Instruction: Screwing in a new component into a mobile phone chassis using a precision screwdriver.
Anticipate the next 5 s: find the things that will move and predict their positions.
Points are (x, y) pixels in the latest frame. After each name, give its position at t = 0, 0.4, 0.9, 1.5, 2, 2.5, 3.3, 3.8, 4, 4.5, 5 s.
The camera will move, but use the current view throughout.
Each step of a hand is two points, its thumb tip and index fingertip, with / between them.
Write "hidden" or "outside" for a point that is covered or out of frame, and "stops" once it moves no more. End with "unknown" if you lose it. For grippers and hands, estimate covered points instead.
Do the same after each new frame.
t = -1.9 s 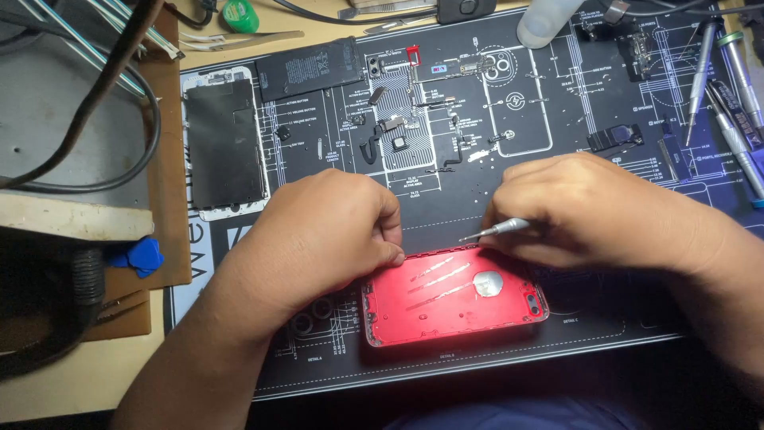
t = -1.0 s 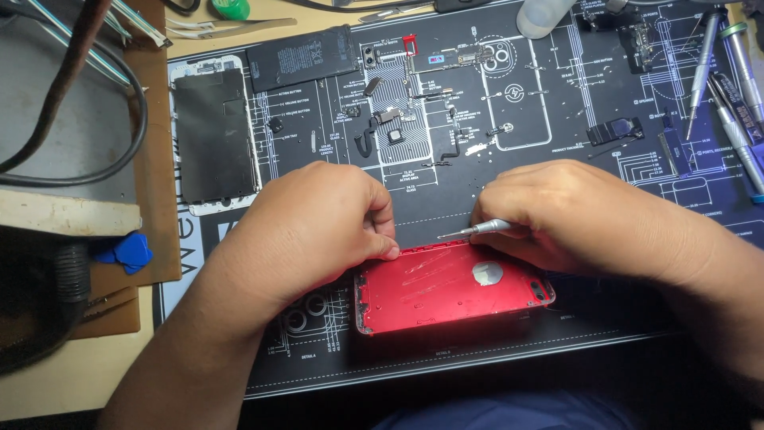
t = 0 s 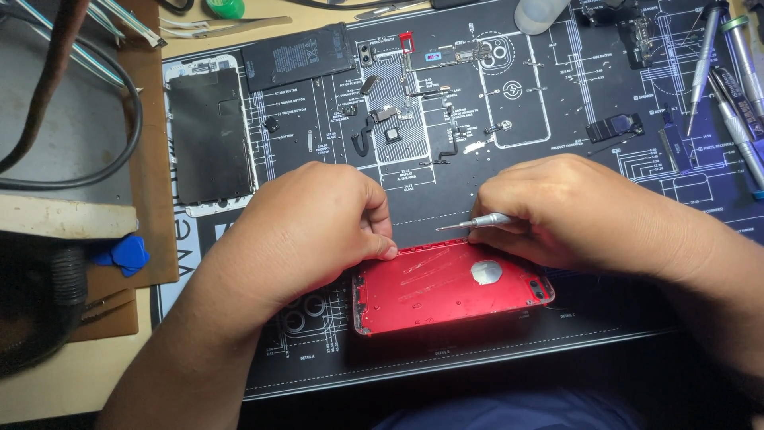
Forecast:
silver precision screwdriver with red cap: (493, 220) (495, 226) (648, 38) (652, 46) (657, 65) (610, 81) (523, 177) (582, 179) (591, 197) (531, 203) (477, 230)
tiny metal bracket: hidden hidden hidden hidden hidden hidden hidden (497, 187) (502, 205) hidden hidden
left hand: (387, 252)/(379, 252) (387, 254)/(379, 255) (385, 257)/(376, 258) (379, 209)/(373, 225) (386, 211)/(371, 228) (391, 208)/(372, 223) (489, 183)/(480, 181) (481, 186)/(472, 187) (491, 200)/(489, 201) (467, 192)/(448, 191) (396, 236)/(376, 248)
right hand: (476, 235)/(515, 232) (478, 244)/(517, 235) (593, 44)/(587, 51) (606, 59)/(596, 60) (620, 92)/(612, 106) (591, 110)/(599, 115) (502, 186)/(499, 177) (509, 211)/(500, 180) (510, 219)/(503, 199) (479, 215)/(480, 201) (470, 243)/(515, 238)

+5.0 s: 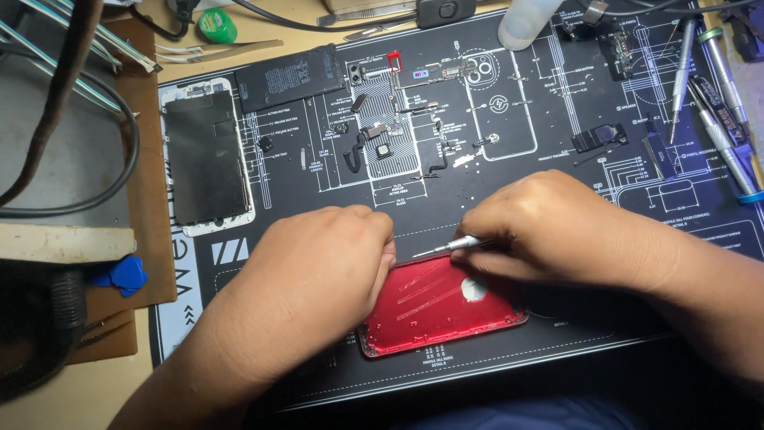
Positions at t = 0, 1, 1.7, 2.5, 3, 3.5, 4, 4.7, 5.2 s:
red phone chassis: (441, 303) (442, 291) (441, 289) (437, 288) (434, 289) (433, 288) (442, 291) (438, 295) (444, 299)
silver precision screwdriver with red cap: (469, 241) (476, 219) (473, 213) (442, 221) (442, 221) (440, 219) (458, 217) (441, 219) (461, 224)
left hand: (389, 249)/(370, 262) (405, 237)/(388, 247) (413, 239)/(393, 241) (391, 246)/(395, 251) (405, 241)/(397, 251) (402, 238)/(395, 246) (399, 235)/(390, 230) (406, 244)/(392, 233) (407, 250)/(395, 245)
right hand: (463, 255)/(506, 248) (462, 244)/(501, 239) (444, 233)/(478, 247) (427, 249)/(470, 250) (433, 247)/(458, 246) (434, 245)/(455, 244) (446, 246)/(444, 242) (440, 241)/(454, 241) (446, 247)/(440, 242)

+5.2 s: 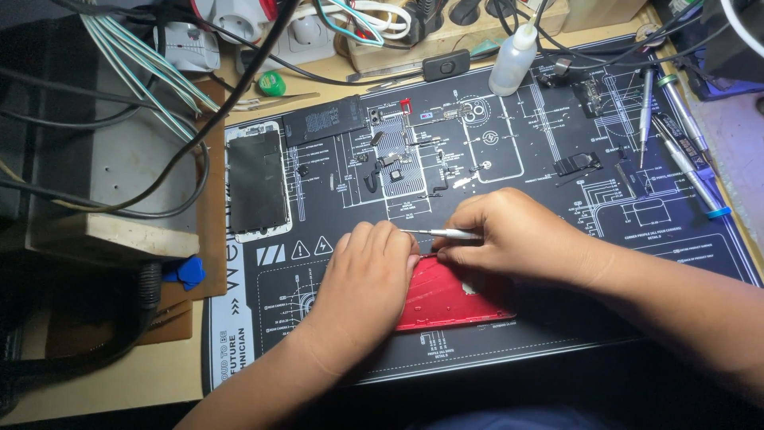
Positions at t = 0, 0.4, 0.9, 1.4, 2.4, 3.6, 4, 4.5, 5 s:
red phone chassis: (443, 294) (442, 295) (454, 313) (452, 314) (443, 314) (430, 292) stops
silver precision screwdriver with red cap: (458, 234) (448, 238) (463, 245) (456, 246) (460, 245) (588, 71) (599, 71) (587, 78) (587, 82)
tiny metal bracket: (427, 256) (428, 256) (430, 274) (425, 274) (427, 270) hidden hidden hidden hidden
left hand: (414, 255)/(404, 252) (417, 253)/(405, 254) (406, 272)/(420, 283) (413, 271)/(418, 275) (416, 268)/(421, 276) (403, 251)/(412, 260) (409, 254)/(409, 263) stops
right hand: (446, 253)/(442, 250) (450, 255)/(454, 251) (442, 274)/(473, 280) (424, 273)/(473, 273) (432, 264)/(481, 267) (567, 73)/(551, 79) (592, 77)/(599, 31) (583, 86)/(610, 28) (588, 89)/(607, 31)

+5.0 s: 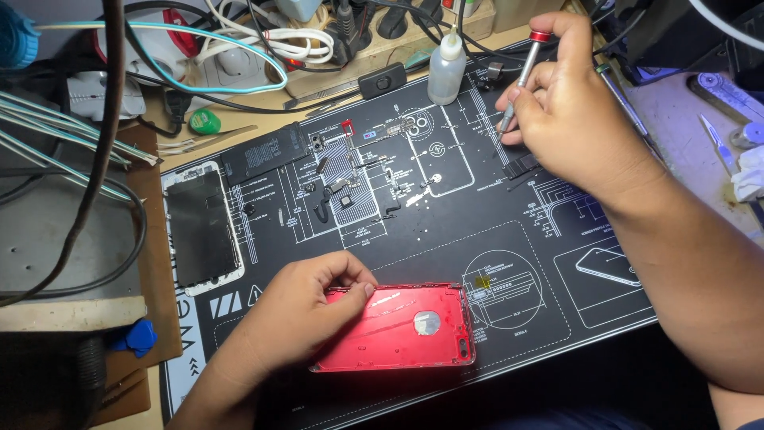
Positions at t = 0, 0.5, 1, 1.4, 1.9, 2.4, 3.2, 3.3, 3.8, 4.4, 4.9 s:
silver precision screwdriver with red cap: (521, 86) (512, 95) (512, 92) (510, 85) (500, 98) (502, 91) (501, 94) (501, 93) (495, 101) (494, 103) (491, 94)
right hand: (522, 92)/(531, 33) (516, 99)/(523, 44) (506, 93)/(524, 39) (488, 91)/(516, 26) (479, 103)/(506, 47) (493, 91)/(515, 38) (495, 95)/(513, 40) (496, 94)/(513, 40) (479, 102)/(503, 47) (476, 104)/(503, 51) (475, 99)/(502, 40)

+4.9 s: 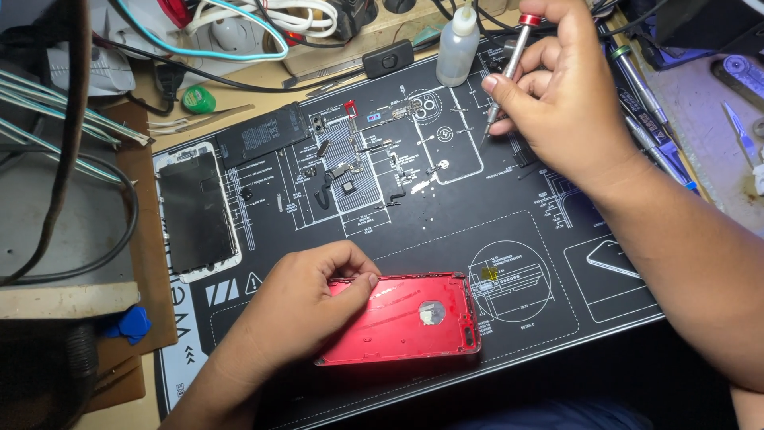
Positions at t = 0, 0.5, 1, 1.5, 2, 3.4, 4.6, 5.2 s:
red phone chassis: (398, 318) (394, 309) (370, 315) (354, 303) (355, 290) (362, 278) stops
silver precision screwdriver with red cap: (507, 74) (448, 261) (467, 220) (438, 206) (378, 255) (361, 275) (371, 271) (360, 269)
left hand: (367, 279)/(374, 287) (350, 279)/(367, 290) (336, 278)/(336, 291) (320, 272)/(315, 280) (318, 270)/(311, 278) (315, 271)/(314, 285) (319, 266)/(314, 282) (317, 267)/(316, 275)
right hand: (489, 80)/(522, 14) (424, 271)/(482, 209) (459, 229)/(464, 217) (444, 219)/(467, 210) (402, 279)/(377, 245) (404, 297)/(369, 268) (403, 289)/(369, 260) (399, 291)/(362, 257)

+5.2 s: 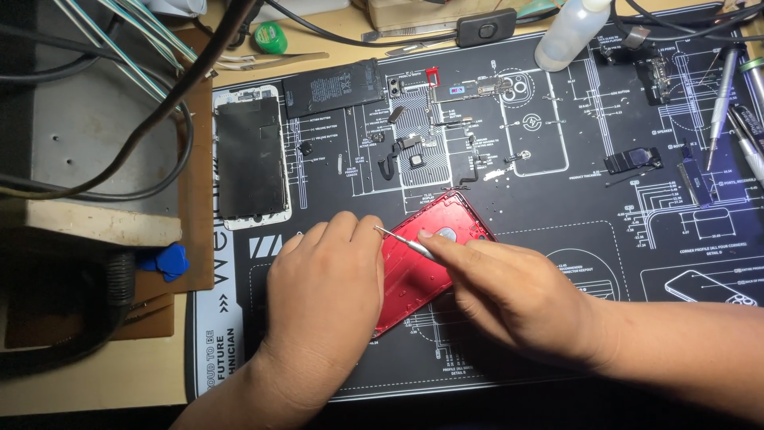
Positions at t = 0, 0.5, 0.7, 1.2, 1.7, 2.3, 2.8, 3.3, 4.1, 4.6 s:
silver precision screwdriver with red cap: (424, 251) (423, 253) (424, 253) (429, 255) (417, 259) (417, 257) (417, 257) (413, 256) (408, 256) (426, 268)
left hand: (371, 240)/(368, 248) (366, 240)/(368, 248) (371, 240)/(368, 248) (373, 237)/(364, 259) stops
right hand: (460, 282)/(431, 239) (458, 283)/(431, 241) (460, 282)/(431, 241) (462, 289)/(440, 249) (464, 290)/(431, 254) (467, 287)/(430, 252) (465, 288)/(429, 253) (466, 286)/(426, 253) (446, 292)/(419, 262) (446, 296)/(415, 266)

